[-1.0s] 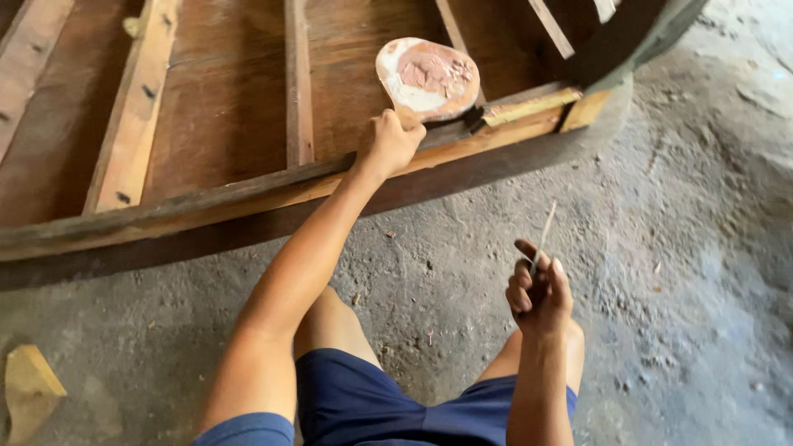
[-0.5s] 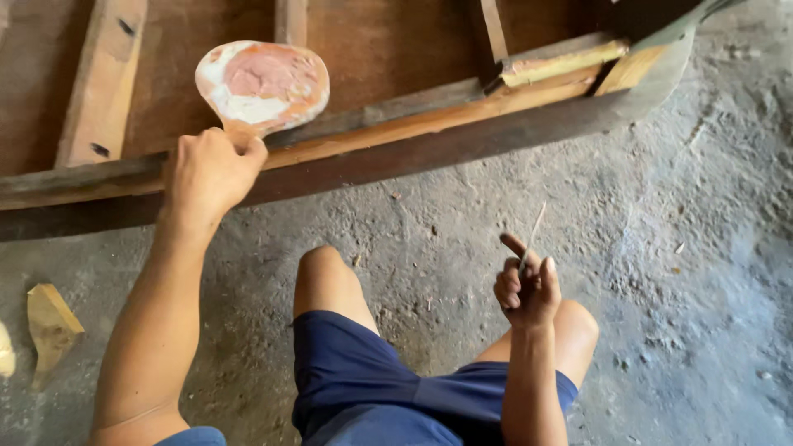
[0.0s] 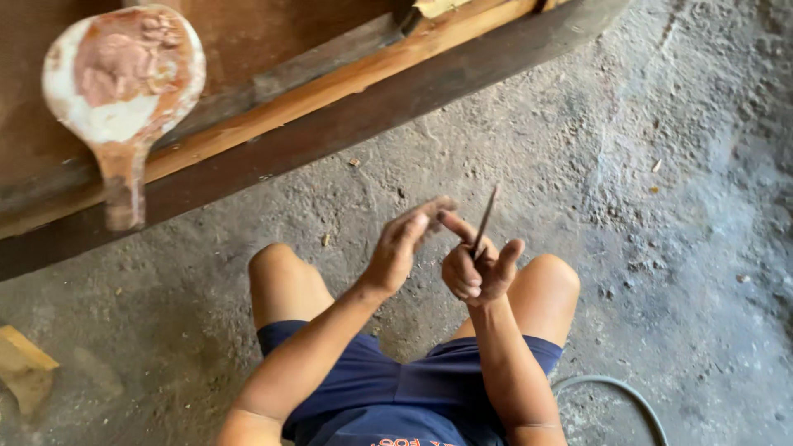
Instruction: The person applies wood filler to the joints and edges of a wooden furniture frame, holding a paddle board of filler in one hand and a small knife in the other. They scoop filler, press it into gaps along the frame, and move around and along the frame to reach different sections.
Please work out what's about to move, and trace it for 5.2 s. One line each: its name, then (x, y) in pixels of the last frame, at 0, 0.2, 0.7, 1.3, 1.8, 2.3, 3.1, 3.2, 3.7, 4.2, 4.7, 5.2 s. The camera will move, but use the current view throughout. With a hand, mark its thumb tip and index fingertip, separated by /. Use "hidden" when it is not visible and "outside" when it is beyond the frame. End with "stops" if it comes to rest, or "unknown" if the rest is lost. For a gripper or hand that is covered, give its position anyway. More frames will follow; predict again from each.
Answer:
small knife with dark handle: (483, 228) (470, 246) (455, 228) (496, 220) (490, 233) (522, 225) (482, 234) (484, 228) (469, 223) (483, 205) (507, 169) (472, 67)
left hand: (420, 214)/(449, 203) (434, 216)/(456, 223) (438, 186)/(450, 204) (475, 197)/(487, 197) (451, 177)/(456, 198) (466, 204)/(484, 201) (423, 183)/(435, 187) (427, 198)/(446, 196) (357, 188)/(403, 169) (379, 192)/(363, 141) (316, 14)/outside outside
right hand: (528, 245)/(444, 219) (510, 250)/(441, 220) (481, 253)/(440, 254) (534, 237)/(476, 201) (527, 244)/(465, 218) (565, 242)/(481, 211) (528, 247)/(450, 216) (531, 243)/(451, 214) (512, 242)/(442, 201) (491, 204)/(467, 198) (502, 181)/(512, 161) (461, 79)/(481, 39)

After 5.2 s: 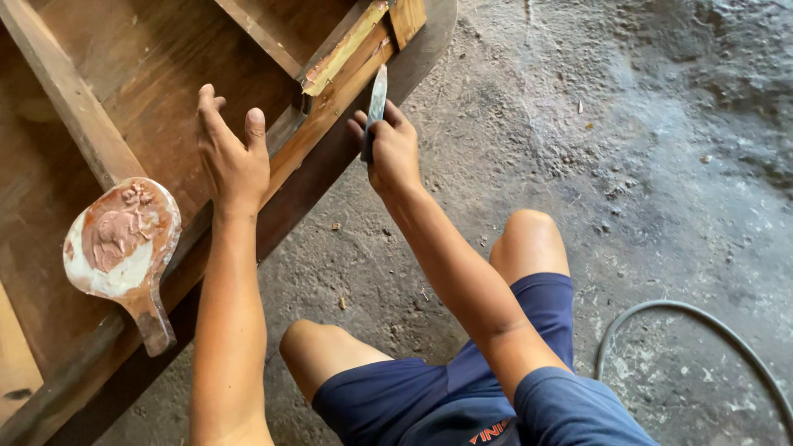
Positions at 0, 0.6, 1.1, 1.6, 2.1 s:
small knife with dark handle: (374, 114) (378, 78) (389, 81) (382, 94) (368, 84)
left hand: (259, 111)/(204, 85) (267, 109)/(210, 86) (274, 112)/(215, 89) stops
right hand: (370, 126)/(370, 92) (363, 91)/(380, 61) (380, 100)/(394, 68) (379, 109)/(388, 78) (354, 113)/(366, 79)

